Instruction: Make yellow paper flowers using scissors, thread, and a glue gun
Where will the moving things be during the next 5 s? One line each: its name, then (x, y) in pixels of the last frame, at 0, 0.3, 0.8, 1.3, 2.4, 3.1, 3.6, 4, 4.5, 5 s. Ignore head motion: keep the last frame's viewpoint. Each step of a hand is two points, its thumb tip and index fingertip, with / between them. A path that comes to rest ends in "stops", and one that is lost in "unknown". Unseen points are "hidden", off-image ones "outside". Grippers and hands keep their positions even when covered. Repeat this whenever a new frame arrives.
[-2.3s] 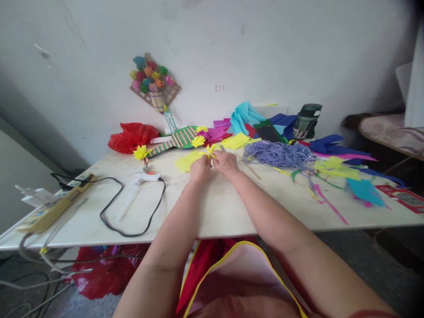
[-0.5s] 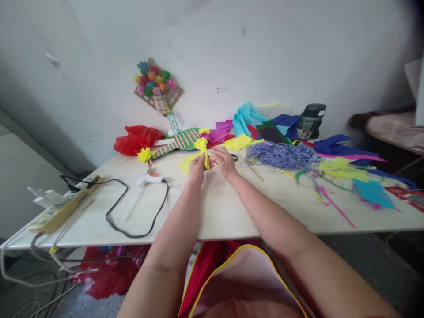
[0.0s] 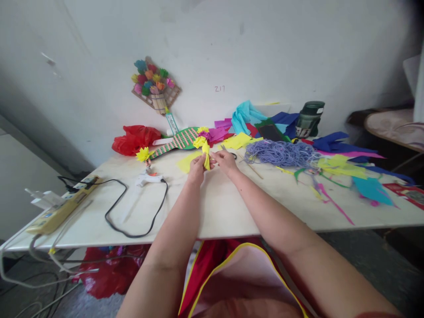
left hand: (207, 153)/(211, 157) (206, 154)/(210, 159) (203, 158)/(211, 159) (204, 158)/(212, 158) (207, 159)/(214, 160) (206, 161)/(213, 161) (205, 159)/(214, 161) (204, 158)/(213, 162) (207, 159)/(215, 162) (214, 162)/(217, 162)
right hand: (211, 153)/(212, 158) (212, 158)/(208, 148) (213, 159)/(207, 153) (211, 160)/(208, 155) (212, 157)/(209, 156) (213, 162)/(208, 160) (212, 162)/(210, 163) (213, 159)/(210, 160) (215, 157)/(210, 157) (215, 157)/(212, 157)

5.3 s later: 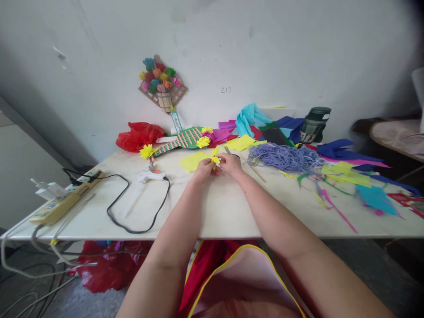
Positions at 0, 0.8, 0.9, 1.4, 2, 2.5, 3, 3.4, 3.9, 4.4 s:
right hand: (220, 160)/(215, 157) (219, 160)/(218, 156) (219, 160)/(218, 157) (222, 157)/(221, 161) (219, 159)/(219, 158) (220, 157)/(220, 160) (221, 161)/(222, 164) (221, 161)/(224, 163) (221, 157)/(221, 157) (220, 156)/(221, 160)

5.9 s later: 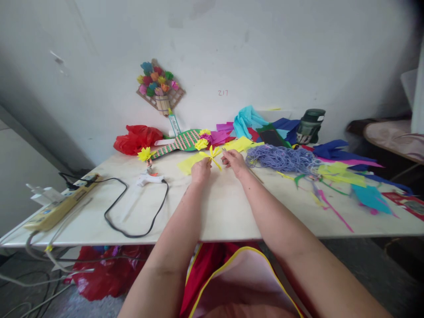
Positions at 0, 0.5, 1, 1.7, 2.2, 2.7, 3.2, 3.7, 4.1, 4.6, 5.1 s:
left hand: (210, 162)/(212, 162) (211, 165)/(215, 161) (219, 163)/(215, 167) stops
right hand: (222, 151)/(225, 156) (221, 156)/(222, 151) stops

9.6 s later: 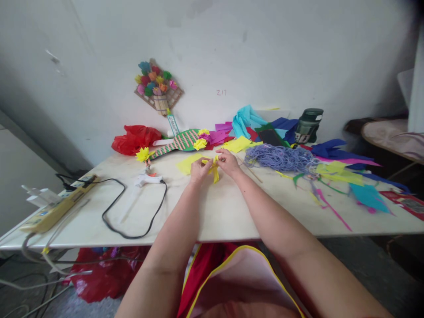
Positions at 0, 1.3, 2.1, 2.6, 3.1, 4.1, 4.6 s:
folded yellow paper flower piece: (215, 165) (217, 167) (215, 166) (214, 166) (215, 166) (212, 175) (210, 174)
right hand: (217, 161)/(219, 164) (218, 162)/(218, 164) (216, 163)/(218, 164) (215, 163)/(218, 165) (216, 163)/(218, 165) (213, 168)/(213, 170) (213, 167)/(211, 170)

